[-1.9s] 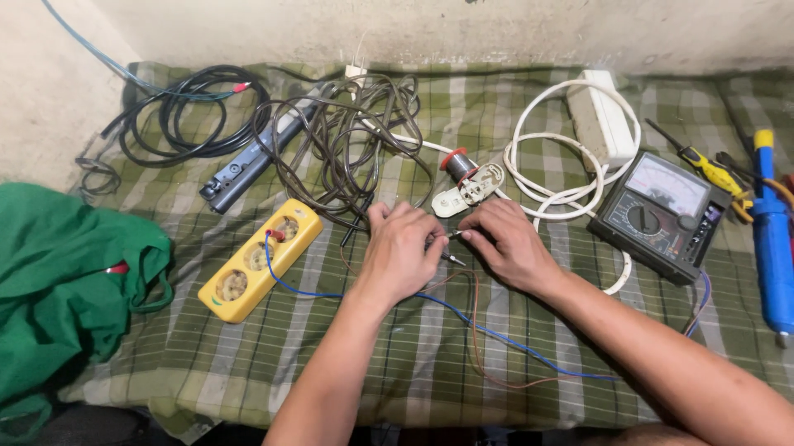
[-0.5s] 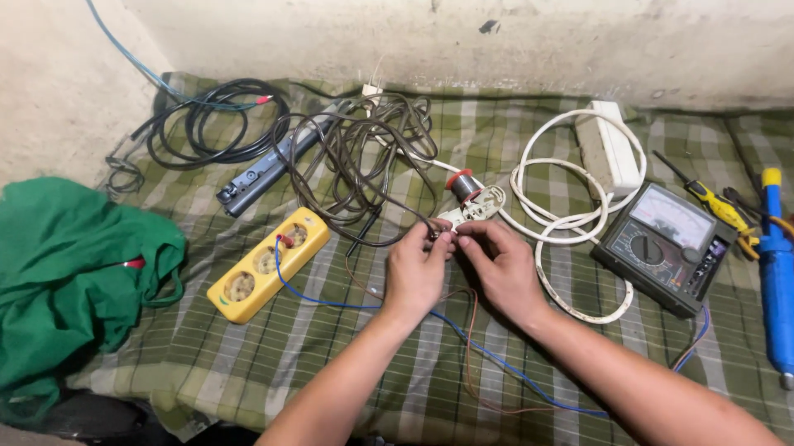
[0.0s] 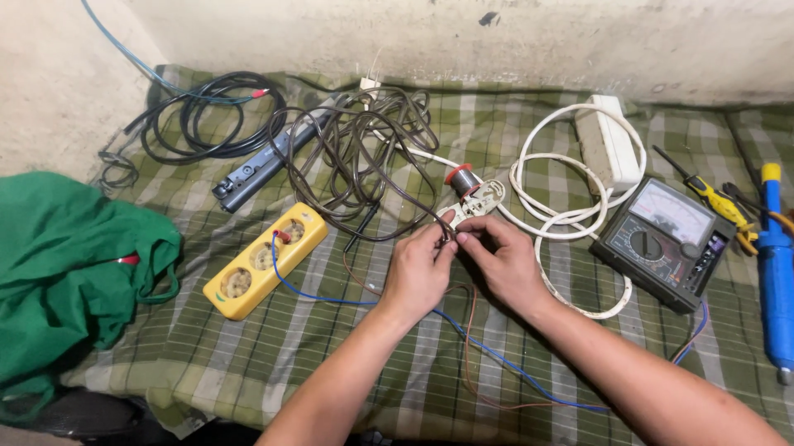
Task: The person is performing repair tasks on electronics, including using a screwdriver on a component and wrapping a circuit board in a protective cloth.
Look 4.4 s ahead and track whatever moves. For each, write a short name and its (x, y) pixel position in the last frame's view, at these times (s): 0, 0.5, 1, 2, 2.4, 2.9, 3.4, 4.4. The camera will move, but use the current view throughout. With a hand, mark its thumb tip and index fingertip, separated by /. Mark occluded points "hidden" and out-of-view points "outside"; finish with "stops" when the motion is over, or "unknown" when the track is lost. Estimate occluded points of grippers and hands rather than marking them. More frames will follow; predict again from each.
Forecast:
green cloth bag of parts: (74, 279) (74, 279) (74, 279) (74, 279) (74, 279) (74, 279) (67, 248) outside
tangled brown power cord with plug: (360, 159) (361, 153) (364, 157) (361, 156) (358, 156) (359, 155) (365, 158) (361, 142)
left hand: (450, 246)/(457, 217) (452, 253)/(464, 216) (450, 249)/(458, 208) (451, 253)/(462, 221) (454, 243)/(451, 238) (237, 231)/(246, 232) (59, 230)/(59, 235) outside
right hand: (458, 240)/(455, 232) (456, 238)/(458, 240) (464, 242)/(464, 230) (461, 239)/(460, 231) (463, 237)/(463, 226) (456, 250)/(450, 233) (451, 247)/(447, 234) (306, 264)/(301, 200)

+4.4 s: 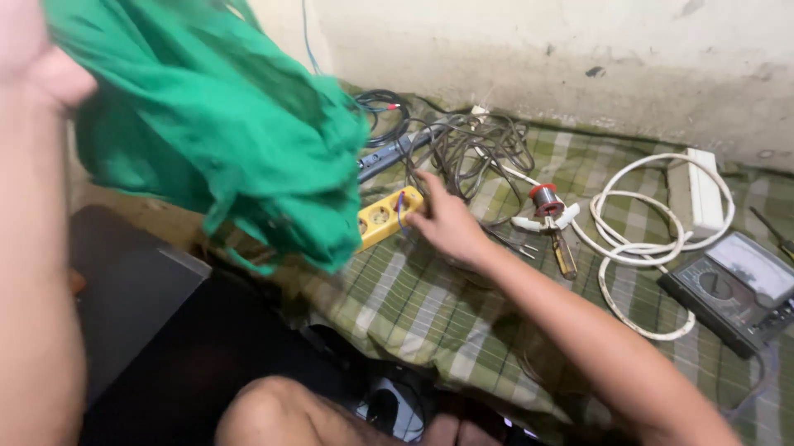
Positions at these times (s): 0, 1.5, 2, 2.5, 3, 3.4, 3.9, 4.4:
green cloth bag of parts: (223, 130) (432, 258) (422, 258) (419, 256) stops
yellow power strip: (383, 217) (352, 177) stops
blue test lead with red probe: (402, 202) (460, 163) stops
left hand: (97, 65)/(127, 69) (388, 209)/(384, 205) (435, 279)/(422, 227) (427, 295)/(419, 227) (420, 295)/(396, 268) (416, 293)/(395, 247) (417, 296)/(393, 268) (416, 298)/(403, 271)
right hand: (410, 220)/(417, 174) (441, 251)/(454, 231) (453, 293)/(454, 263) (433, 281)/(427, 240) (432, 264)/(422, 251) (440, 262)/(417, 247) (449, 258)/(434, 248) (444, 269)/(421, 268)

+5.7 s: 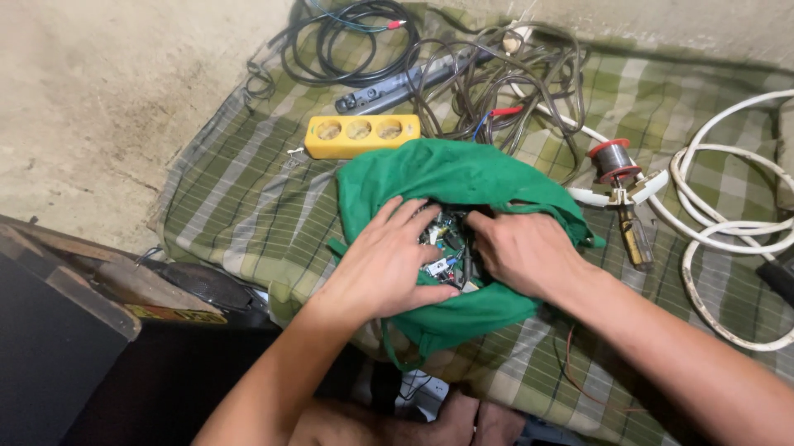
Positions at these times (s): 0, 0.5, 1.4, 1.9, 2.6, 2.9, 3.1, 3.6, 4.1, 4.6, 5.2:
left hand: (449, 301)/(433, 258) (449, 293)/(416, 254) (449, 289)/(430, 239) (446, 280)/(420, 238) (436, 261)/(418, 236) (436, 266)/(433, 238) (430, 261)/(423, 232) (429, 260)/(420, 231) (423, 264)/(420, 231) (418, 263)/(422, 238) (417, 265)/(409, 240)
right hand: (485, 241)/(485, 236) (493, 250)/(469, 246) (479, 254)/(462, 250) (478, 249)/(468, 244) (479, 246)/(460, 234) (476, 241)/(459, 217) (481, 249)/(450, 220) (482, 249)/(457, 220) (482, 246)/(459, 216) (482, 244)/(447, 219) (485, 250)/(446, 237)

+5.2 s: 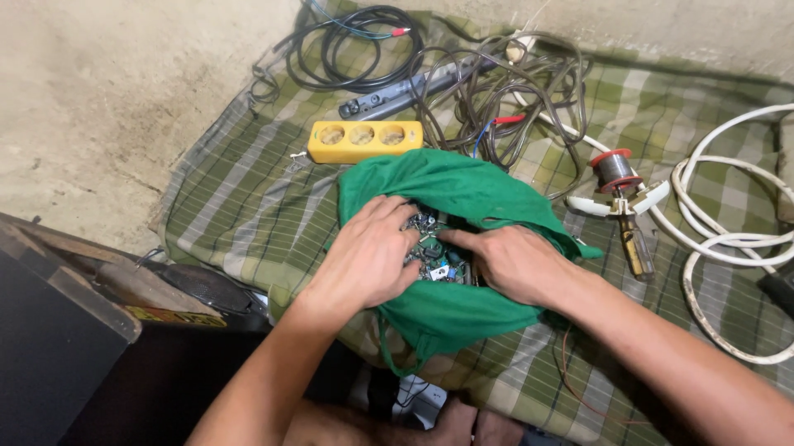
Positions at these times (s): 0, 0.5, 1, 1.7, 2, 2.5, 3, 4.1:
left hand: (418, 267)/(411, 242) (405, 256)/(419, 227) (409, 263)/(408, 241) (398, 256)/(401, 225) (399, 256)/(408, 206) (401, 260)/(409, 219) (404, 256)/(401, 207) (403, 257)/(417, 214)
right hand: (485, 254)/(447, 240) (489, 253)/(460, 226) (488, 252)/(461, 217) (484, 252)/(461, 221) (479, 254)/(458, 224) stops

